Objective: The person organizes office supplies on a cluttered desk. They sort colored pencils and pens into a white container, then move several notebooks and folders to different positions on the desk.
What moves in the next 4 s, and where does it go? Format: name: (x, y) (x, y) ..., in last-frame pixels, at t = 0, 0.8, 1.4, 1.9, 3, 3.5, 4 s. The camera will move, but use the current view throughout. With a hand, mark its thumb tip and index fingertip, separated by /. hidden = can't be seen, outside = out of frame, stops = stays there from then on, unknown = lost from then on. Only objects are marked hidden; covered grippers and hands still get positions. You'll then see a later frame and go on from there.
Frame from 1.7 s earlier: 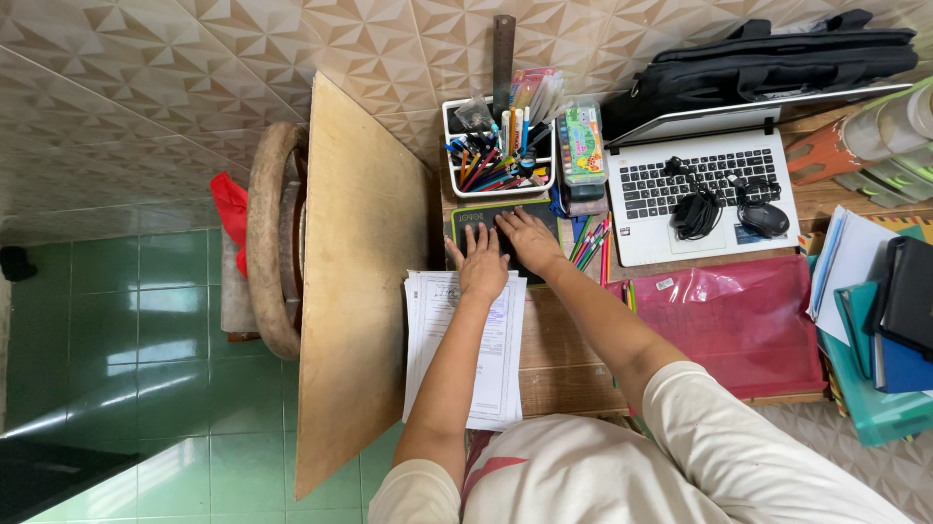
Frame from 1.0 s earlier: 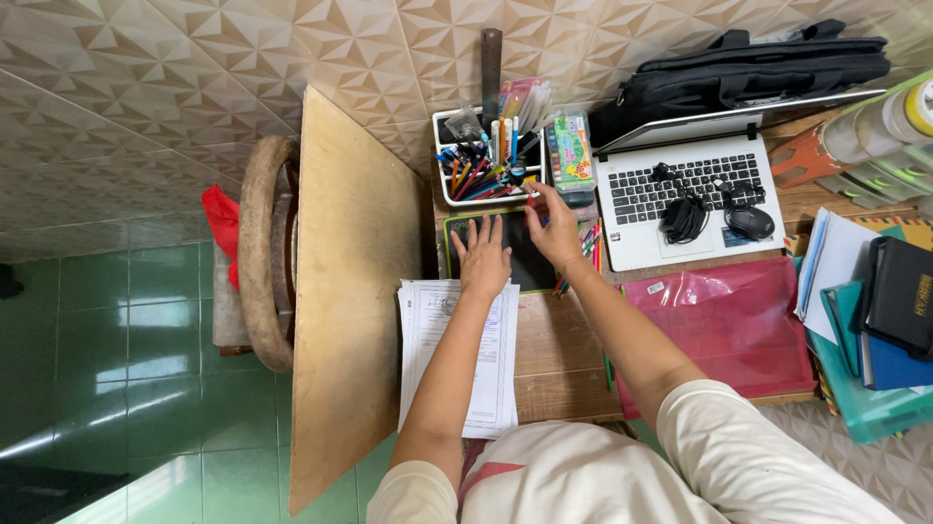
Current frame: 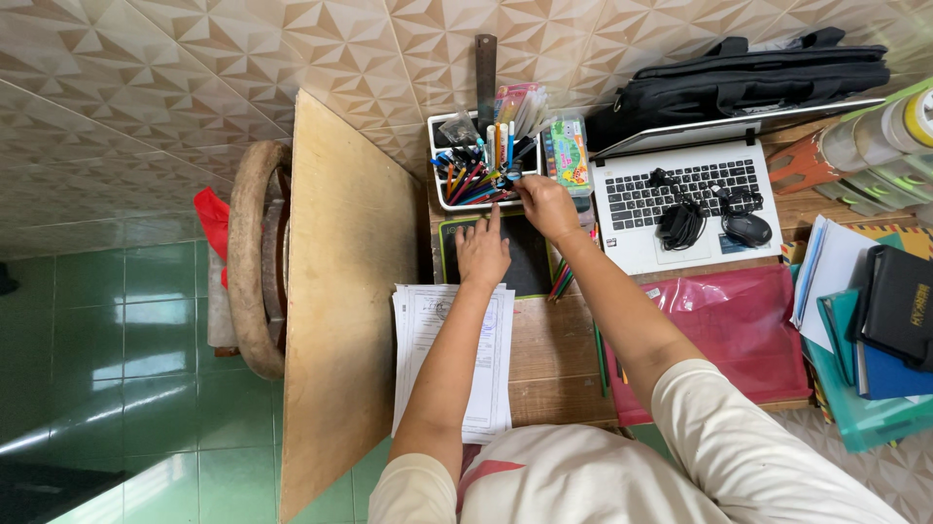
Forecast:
yellow-green colored pencil: (620, 316) (620, 316) (620, 316) (619, 327) (545, 257) (480, 195) (480, 191)
left hand: (506, 244)/(493, 204) (534, 260)/(524, 224) (603, 330)/(604, 296) (622, 362)/(625, 333) (538, 274)/(535, 255) (472, 242)/(448, 207) (478, 249)/(460, 209)
right hand: (519, 189)/(518, 184) (544, 251)/(534, 226) (628, 319)/(630, 306) (634, 344)/(643, 344) (561, 268)/(572, 252) (493, 191)/(498, 187) (488, 196)/(489, 190)

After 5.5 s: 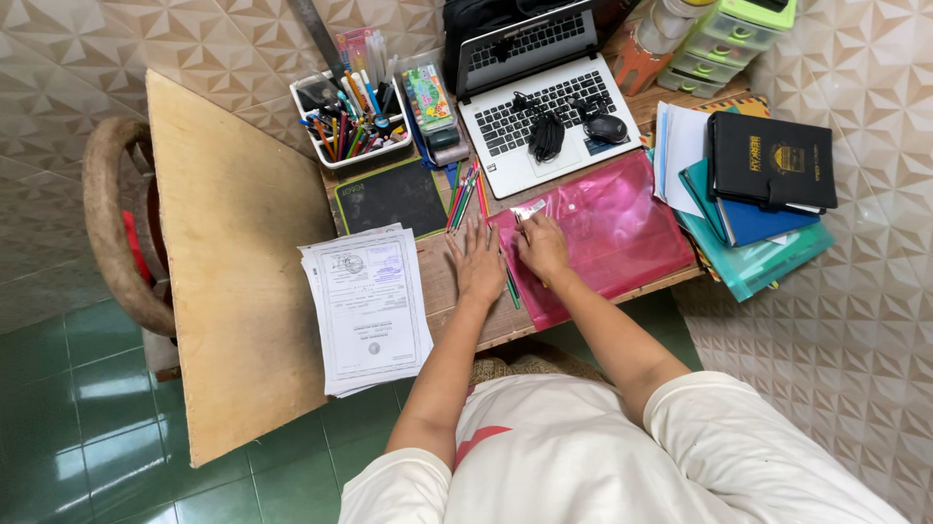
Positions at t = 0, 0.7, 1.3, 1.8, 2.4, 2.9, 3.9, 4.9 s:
orange colored pencil: (520, 227) (525, 235) (467, 215) (373, 162) (342, 149) (343, 144) stops
black pencil: hidden hidden hidden (500, 223) hidden hidden (534, 222) (476, 221)
left hand: (504, 255)/(494, 225) (513, 267)/(503, 237) (454, 226)/(451, 206) (372, 190)/(344, 163) (343, 200)/(319, 169) (362, 204)/(338, 171) (514, 256)/(505, 226) (469, 236)/(476, 214)
right hand: (517, 237)/(519, 229) (536, 256)/(539, 252) (464, 218)/(468, 208) (370, 155)/(377, 148) (337, 141)/(339, 134) (357, 139)/(336, 116) (536, 234)/(537, 225) (472, 233)/(475, 224)

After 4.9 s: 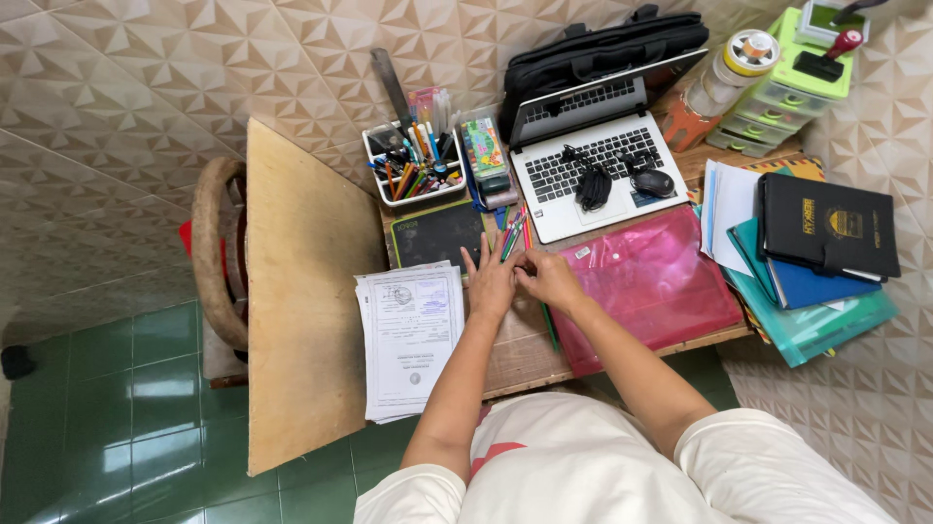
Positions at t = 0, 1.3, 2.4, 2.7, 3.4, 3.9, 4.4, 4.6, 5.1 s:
black pencil: (522, 262) (430, 125) hidden hidden hidden hidden hidden hidden hidden
bright pink colored pencil: (528, 233) (528, 233) (528, 233) (528, 233) (528, 236) (519, 235) (485, 186) (470, 172) (440, 128)
left hand: (511, 273)/(519, 253) (449, 181)/(427, 147) (494, 219)/(484, 188) (508, 251)/(503, 225) (509, 264)/(506, 243) (505, 247)/(509, 240) (478, 199)/(475, 196) (465, 181)/(463, 176) (427, 141)/(425, 118)
right hand: (516, 271)/(519, 263) (445, 133)/(443, 127) (503, 201)/(497, 185) (521, 233)/(521, 229) (524, 251)/(533, 252) (511, 250)/(517, 260) (482, 193)/(489, 177) (465, 151)/(466, 137) (436, 100)/(438, 90)

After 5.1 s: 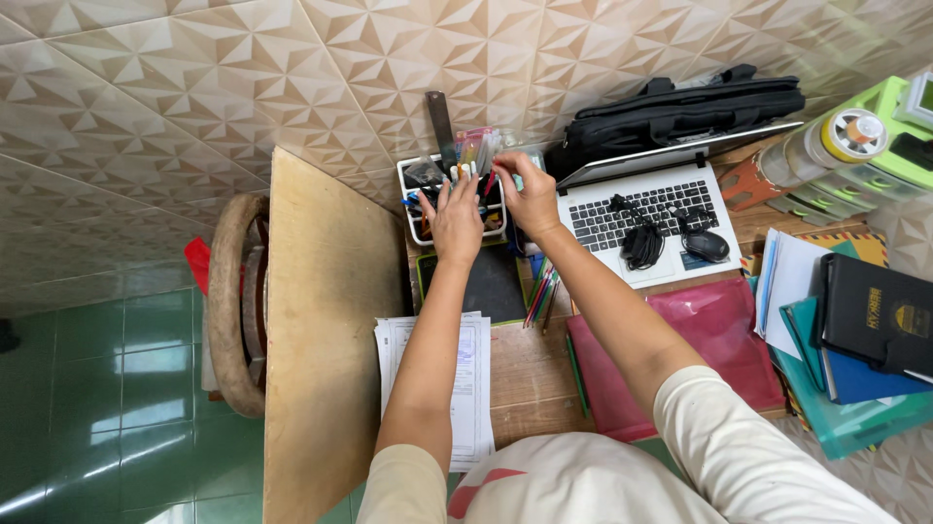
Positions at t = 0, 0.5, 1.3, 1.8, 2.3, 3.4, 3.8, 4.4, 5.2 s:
light green colored pencil: hidden hidden hidden hidden (538, 284) (537, 265) (537, 275) (526, 218) (476, 183)
left hand: (475, 200)/(476, 175) (482, 209)/(475, 179) (513, 248)/(506, 220) (532, 304)/(532, 293) (531, 303)/(524, 295) (530, 292)/(520, 280) (518, 286)/(514, 281) (509, 239)/(503, 233) (499, 237)/(471, 190)
right hand: (496, 167)/(501, 158) (483, 177)/(484, 170) (532, 225)/(528, 216) (556, 304)/(545, 280) (552, 310)/(542, 287) (555, 288)/(553, 280) (554, 285)/(554, 279) (534, 210)/(537, 202) (484, 188)/(485, 181)

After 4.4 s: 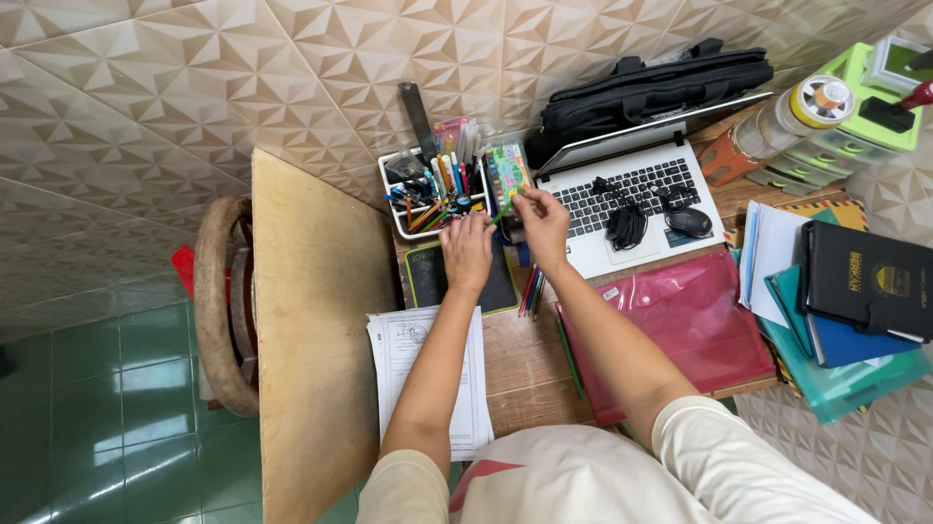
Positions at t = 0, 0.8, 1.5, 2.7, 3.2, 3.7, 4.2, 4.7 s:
light green colored pencil: (509, 205) (458, 174) hidden hidden hidden hidden hidden hidden
red colored pencil: (533, 286) (533, 286) (533, 286) (533, 286) (536, 280) (514, 269) (483, 202) (457, 169)
left hand: (493, 227)/(487, 222) (483, 227)/(453, 181) (489, 235)/(470, 198) (525, 300)/(518, 294) (529, 300)/(520, 298) (511, 278)/(502, 276) (478, 222)/(465, 209) (487, 223)/(453, 174)
right hand: (516, 197)/(519, 189) (465, 178)/(466, 171) (506, 209)/(495, 196) (554, 316)/(540, 291) (555, 296)/(559, 275) (529, 237)/(539, 218) (498, 179)/(500, 169) (470, 172)/(468, 163)

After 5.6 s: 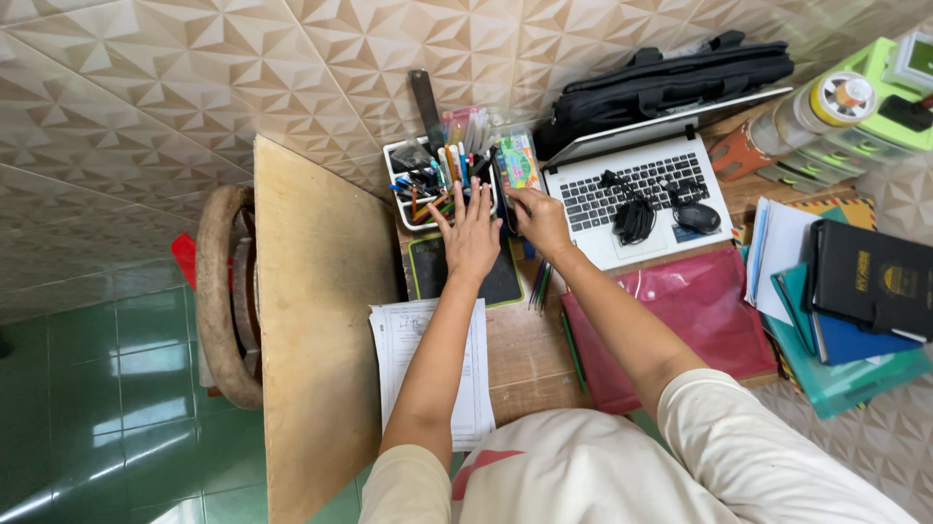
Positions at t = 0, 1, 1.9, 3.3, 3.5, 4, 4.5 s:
purple colored pencil: (536, 282) (536, 282) (541, 264) (476, 171) (472, 176) hidden hidden
left hand: (499, 221)/(484, 185) (537, 295)/(526, 283) (532, 293)/(522, 291) (483, 213)/(469, 184) (483, 216)/(470, 186) (487, 216)/(474, 182) (529, 279)/(528, 249)
right hand: (515, 201)/(508, 187) (561, 306)/(549, 284) (560, 255)/(570, 239) (483, 175)/(483, 164) (481, 180)/(478, 171) (496, 192)/(491, 180) (546, 276)/(539, 252)

